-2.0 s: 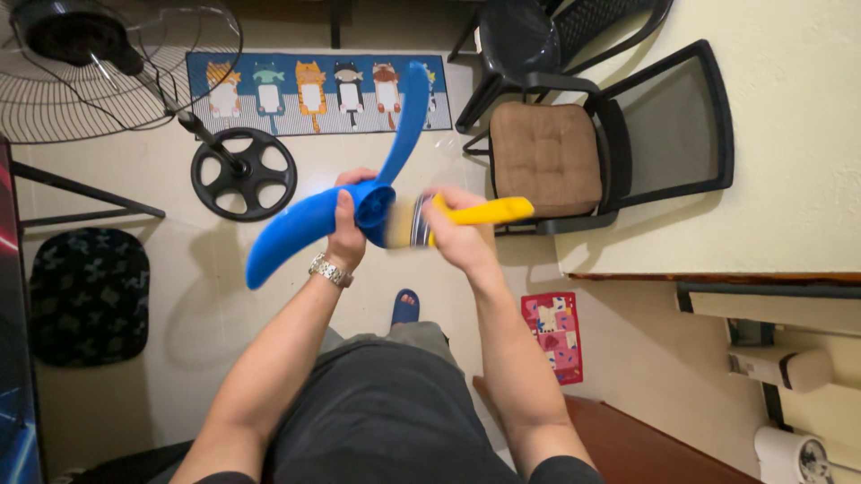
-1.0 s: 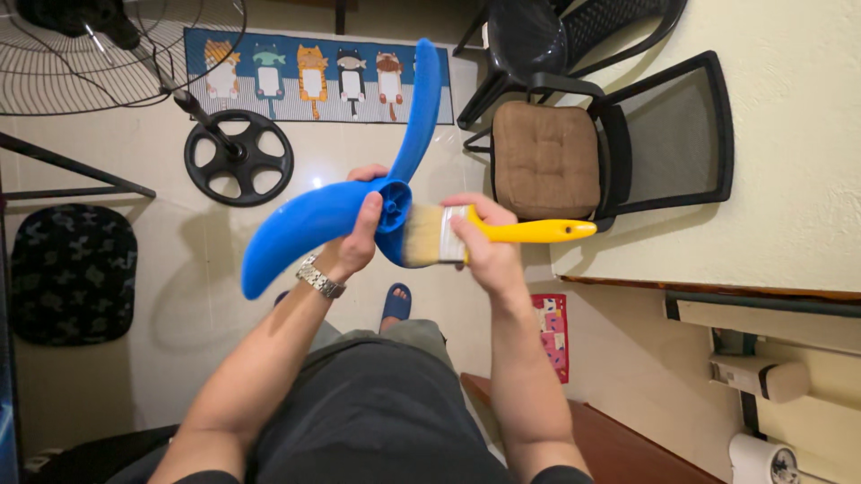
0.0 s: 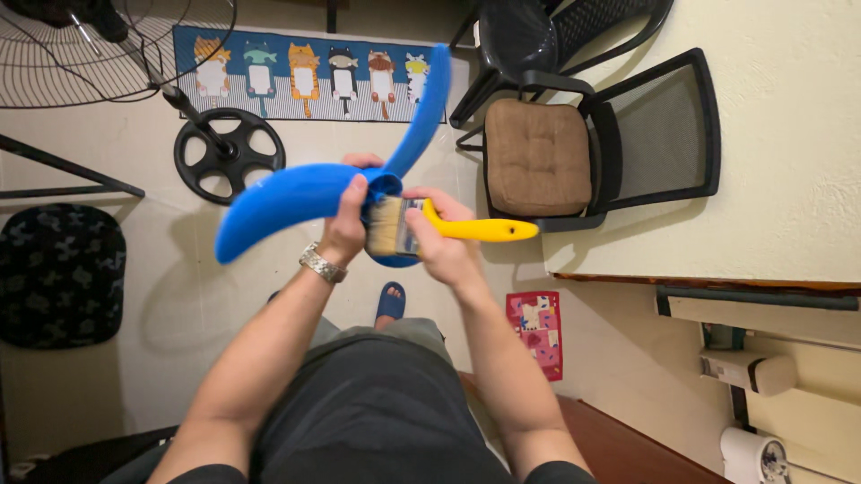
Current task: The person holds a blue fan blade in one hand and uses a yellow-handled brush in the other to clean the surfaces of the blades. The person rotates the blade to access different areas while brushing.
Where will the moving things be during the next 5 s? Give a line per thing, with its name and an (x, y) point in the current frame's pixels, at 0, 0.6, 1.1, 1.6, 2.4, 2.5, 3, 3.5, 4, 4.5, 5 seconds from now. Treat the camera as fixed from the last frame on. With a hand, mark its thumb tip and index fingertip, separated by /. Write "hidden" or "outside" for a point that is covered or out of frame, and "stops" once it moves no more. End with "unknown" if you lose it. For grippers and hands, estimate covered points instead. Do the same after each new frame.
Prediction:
blue three-wing fan blade: (378, 187) (364, 180) (380, 174) (395, 176) (397, 177) (405, 185) (399, 233) (372, 217) (216, 242) (2, 325) outside
yellow-handled paintbrush: (441, 227) (457, 214) (448, 227) (422, 248) (414, 244) (425, 233) (430, 224) (383, 213) (295, 195) (54, 318) (19, 283)
left hand: (359, 179)/(377, 166) (347, 168)/(361, 155) (363, 169)/(379, 150) (396, 173)/(400, 156) (387, 164)/(398, 161) (393, 175)/(404, 169) (381, 212)/(393, 210) (354, 200)/(374, 206) (167, 243)/(203, 224) outside outside
right hand: (411, 212)/(406, 197) (428, 208)/(424, 200) (415, 212)/(414, 193) (394, 235)/(394, 209) (394, 238)/(396, 209) (410, 233)/(411, 214) (408, 234)/(419, 227) (363, 231)/(374, 223) (264, 213)/(254, 196) (45, 340)/outside (19, 308)/outside

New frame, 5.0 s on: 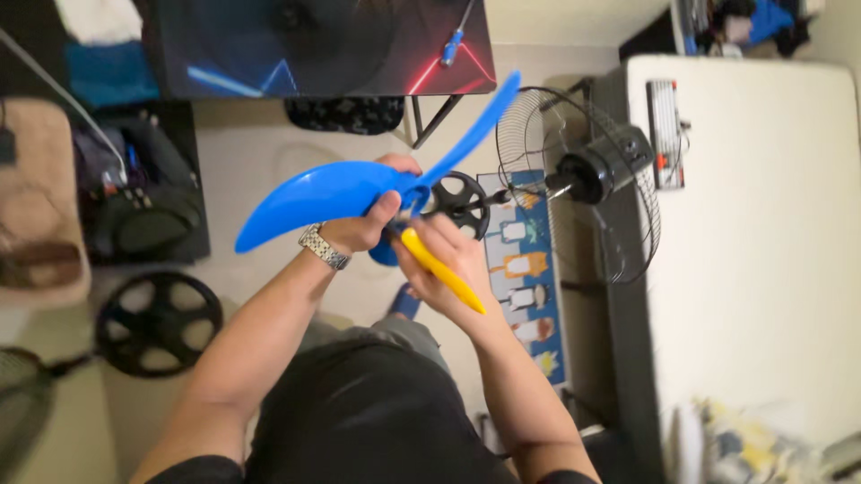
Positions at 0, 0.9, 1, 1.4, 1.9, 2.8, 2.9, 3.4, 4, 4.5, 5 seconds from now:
blue three-wing fan blade: (410, 195) (426, 241) (418, 245) (410, 250) (401, 287) (438, 384) (434, 381) (433, 375) (453, 381) (467, 380) (489, 409)
yellow-handled paintbrush: (420, 253) (450, 304) (456, 296) (452, 317) (414, 360) (499, 461) (497, 469) (445, 474) (497, 469) (527, 444) (542, 463)
left hand: (396, 198)/(414, 178) (409, 234)/(431, 214) (401, 240)/(424, 218) (388, 245)/(410, 220) (383, 287)/(403, 259) (419, 380)/(440, 351) (416, 376)/(436, 347) (419, 374)/(432, 344) (428, 402)/(441, 347) (453, 407)/(454, 345) (492, 470)/(464, 383)
right hand: (398, 247)/(406, 230) (431, 300)/(431, 276) (435, 288)/(438, 276) (429, 311)/(428, 292) (397, 356)/(396, 345) (484, 456)/(489, 453) (488, 460)/(492, 456) (425, 470)/(431, 455) (472, 469)/(480, 456) (511, 453)/(522, 442) (513, 458)/(517, 438)

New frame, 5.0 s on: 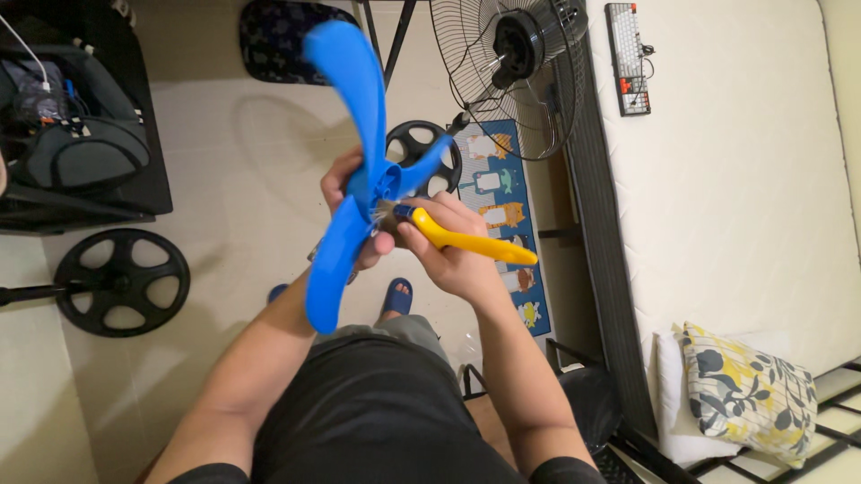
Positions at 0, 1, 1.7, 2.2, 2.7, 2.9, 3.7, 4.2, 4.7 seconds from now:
blue three-wing fan blade: (379, 186) (358, 165) (390, 207) (385, 193) (391, 198) (381, 189) (378, 173) (378, 161) (378, 156)
yellow-handled paintbrush: (437, 234) (449, 236) (483, 184) (461, 230) (434, 240) (435, 234) (419, 207) (421, 199) (437, 188)
left hand: (386, 252)/(351, 163) (329, 198)/(328, 130) (371, 224)/(382, 178) (374, 198)/(380, 176) (379, 197)/(389, 177) (369, 188)/(380, 169) (366, 177)/(372, 153) (364, 163)/(372, 141) (364, 150)/(376, 135)
right hand: (403, 228)/(408, 207) (431, 235)/(402, 215) (473, 176)/(450, 163) (432, 226)/(427, 214) (410, 234)/(415, 219) (417, 245)/(429, 235) (396, 206)/(405, 190) (393, 191)/(397, 174) (407, 174)/(404, 169)

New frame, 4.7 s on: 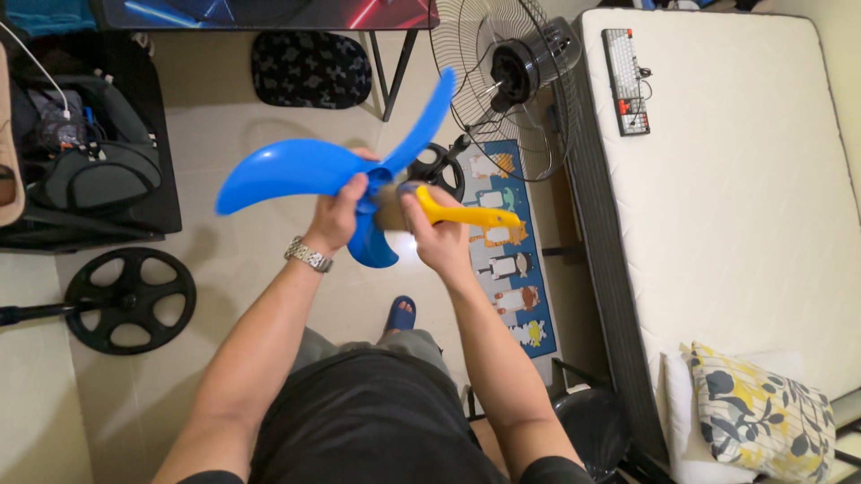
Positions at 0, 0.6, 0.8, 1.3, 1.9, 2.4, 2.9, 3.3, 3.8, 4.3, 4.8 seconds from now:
blue three-wing fan blade: (375, 181) (385, 183) (391, 185) (389, 184) (378, 166) (394, 163) (398, 162) (392, 157) (389, 179) (379, 193) (377, 179)
yellow-handled paintbrush: (433, 211) (428, 215) (428, 214) (428, 231) (435, 223) (413, 228) (423, 217) (418, 212) (444, 222) (445, 224) (468, 243)
left hand: (362, 176)/(374, 161) (372, 173)/(384, 164) (381, 178)/(391, 169) (376, 186)/(383, 159) (365, 166)/(368, 143) (389, 171)/(387, 147) (391, 166)/(391, 145) (388, 164)/(385, 143) (371, 181)/(378, 153) (351, 204)/(359, 168) (344, 163)/(378, 148)
right hand: (404, 198)/(401, 193) (401, 208)/(407, 195) (405, 217)/(410, 210) (402, 223)/(409, 208) (413, 215)/(423, 192) (405, 219)/(413, 193) (402, 209)/(409, 183) (403, 209)/(406, 193) (418, 207)/(421, 194) (412, 219)/(412, 223) (439, 231)/(445, 224)

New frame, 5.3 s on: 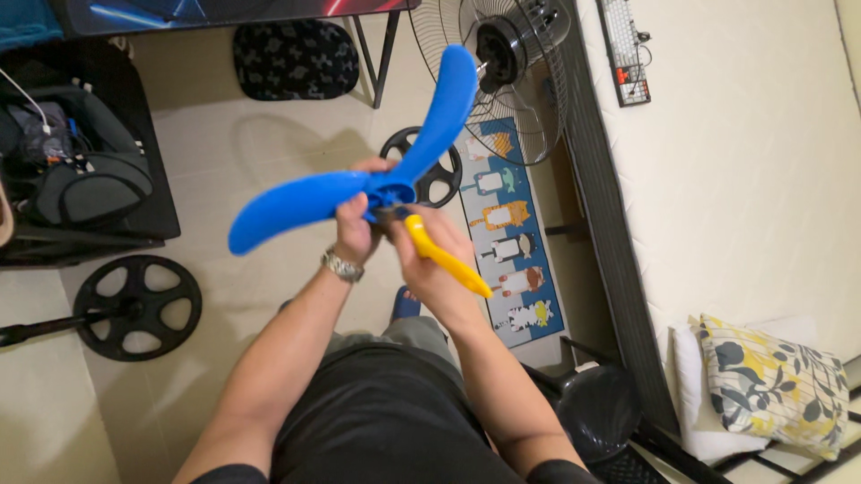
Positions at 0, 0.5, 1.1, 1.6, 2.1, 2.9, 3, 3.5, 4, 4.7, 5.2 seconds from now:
blue three-wing fan blade: (390, 195) (356, 180) (389, 178) (379, 175) (376, 165) (389, 178) (390, 183) (385, 177) (391, 177) (389, 184) (375, 175)
yellow-handled paintbrush: (424, 243) (456, 232) (435, 228) (475, 218) (516, 233) (426, 232) (430, 231) (453, 233) (438, 228) (435, 225) (439, 243)
left hand: (360, 195)/(381, 167) (322, 170)/(350, 147) (374, 185)/(379, 152) (365, 184)/(369, 147) (360, 176)/(362, 138) (364, 205)/(380, 156) (370, 209)/(387, 161) (356, 195)/(377, 153) (370, 199)/(384, 151) (360, 196)/(380, 157) (318, 163)/(364, 142)
right hand: (397, 227)/(404, 212) (431, 231)/(434, 230) (407, 222)/(416, 214) (440, 206)/(446, 183) (464, 234)/(489, 203) (389, 227)/(392, 200) (393, 231)/(393, 206) (424, 223)/(421, 202) (410, 220)/(403, 202) (407, 225)/(396, 213) (413, 227)/(415, 204)

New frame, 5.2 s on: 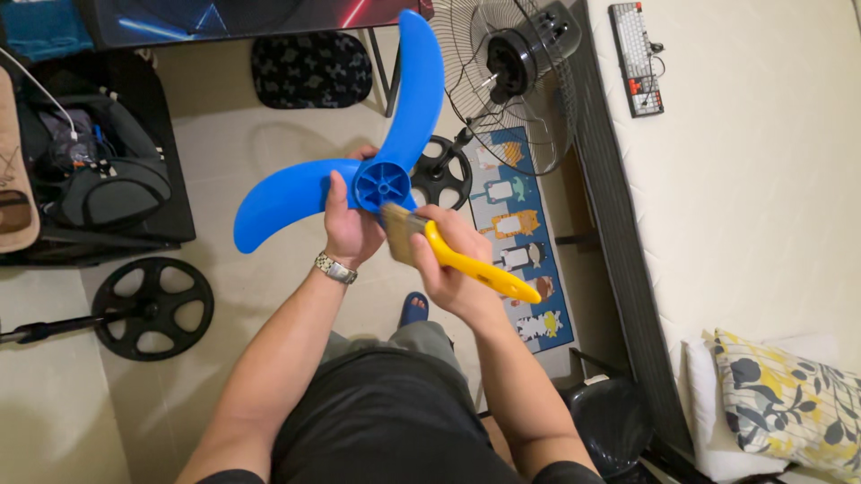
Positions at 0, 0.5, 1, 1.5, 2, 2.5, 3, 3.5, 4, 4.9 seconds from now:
blue three-wing fan blade: (382, 184) (389, 188) (396, 180) (384, 179) (400, 194) (395, 188) (398, 197) (398, 221) (388, 222) (373, 215)
yellow-handled paintbrush: (443, 251) (423, 241) (420, 248) (451, 225) (439, 234) (442, 227) (448, 223) (450, 236) (437, 250) (467, 244)
left hand: (328, 172)/(372, 152) (357, 190)/(384, 157) (384, 186)/(396, 163) (369, 176)/(383, 161) (383, 222)/(396, 173) (374, 212)/(386, 163) (378, 228)/(392, 175) (380, 249)/(404, 196) (381, 209)/(387, 188) (355, 209)/(355, 189)
right hand: (418, 236)/(420, 214) (396, 237)/(394, 216) (401, 235)/(401, 210) (439, 219)/(448, 202) (412, 234)/(410, 213) (412, 219)/(409, 205) (418, 214)/(415, 198) (421, 235)/(421, 210) (408, 257)/(406, 234) (446, 235)/(455, 218)

